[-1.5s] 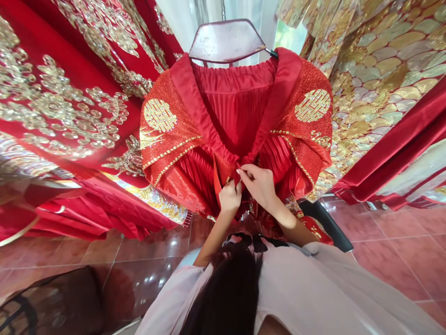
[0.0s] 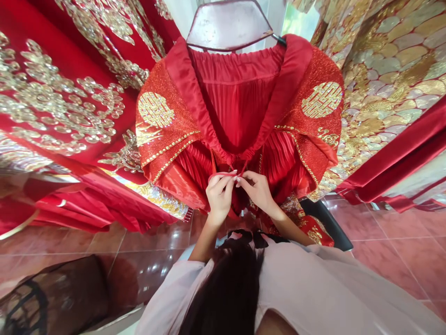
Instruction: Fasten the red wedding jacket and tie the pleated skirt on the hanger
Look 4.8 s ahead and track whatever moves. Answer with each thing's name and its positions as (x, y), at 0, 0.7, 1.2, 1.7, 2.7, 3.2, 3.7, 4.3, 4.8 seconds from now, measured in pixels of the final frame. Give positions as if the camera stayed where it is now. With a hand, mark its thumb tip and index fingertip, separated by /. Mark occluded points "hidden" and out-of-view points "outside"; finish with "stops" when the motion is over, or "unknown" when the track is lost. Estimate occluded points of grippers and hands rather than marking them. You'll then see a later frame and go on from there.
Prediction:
left hand: (233, 177)/(236, 178) (226, 170)/(220, 175) (238, 182)/(243, 187) (235, 176)/(232, 178) (225, 177)/(226, 182) (192, 181)/(190, 185) (239, 167)/(232, 174) (235, 136)/(220, 127) (244, 141)/(237, 141)
right hand: (237, 178)/(236, 184) (237, 180)/(238, 188) (238, 181)/(238, 189) (239, 182)/(241, 191) (239, 184)/(244, 194) (244, 181)/(250, 191) (256, 169)/(254, 170) (264, 124)/(264, 119) (258, 129)/(254, 132)

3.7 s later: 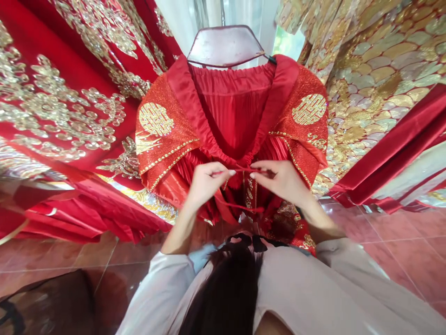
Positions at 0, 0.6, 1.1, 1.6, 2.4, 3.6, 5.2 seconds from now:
red pleated skirt with gold embroidery: (234, 154) (235, 151) (236, 151) (237, 148) (236, 150) (234, 151) (238, 145)
left hand: (236, 172)/(230, 179) (232, 143)/(218, 135) (241, 148)/(234, 147) (241, 152)/(237, 147) (192, 118)/(183, 123) (220, 119)/(218, 123) (182, 76)/(154, 101)
right hand: (253, 174)/(251, 175) (259, 131)/(259, 126) (253, 136)/(250, 139) (251, 136)/(251, 135) (271, 123)/(270, 120) (249, 111)/(248, 113) (291, 60)/(291, 79)

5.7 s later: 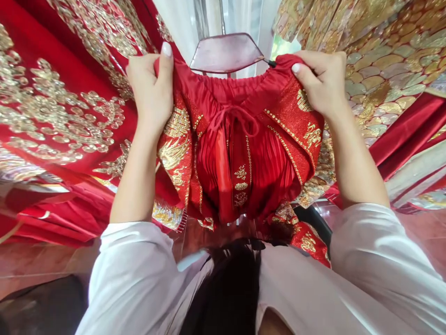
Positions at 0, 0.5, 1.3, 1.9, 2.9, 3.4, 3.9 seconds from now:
red embroidered wedding jacket: (300, 236) (300, 236) (304, 222) (274, 220) (159, 186) (184, 179) (187, 159)
left hand: (179, 50)/(153, 84) (214, 163)/(207, 153) (289, 233)/(297, 217) (256, 221)/(257, 224) (106, 187)/(97, 186) (155, 119)/(149, 130) unknown
right hand: (291, 67)/(279, 73) (315, 157)/(305, 163) (287, 232)/(288, 235) (276, 206)/(271, 207) (130, 113)/(163, 105) (148, 116)/(183, 112) (188, 105)/(197, 81)

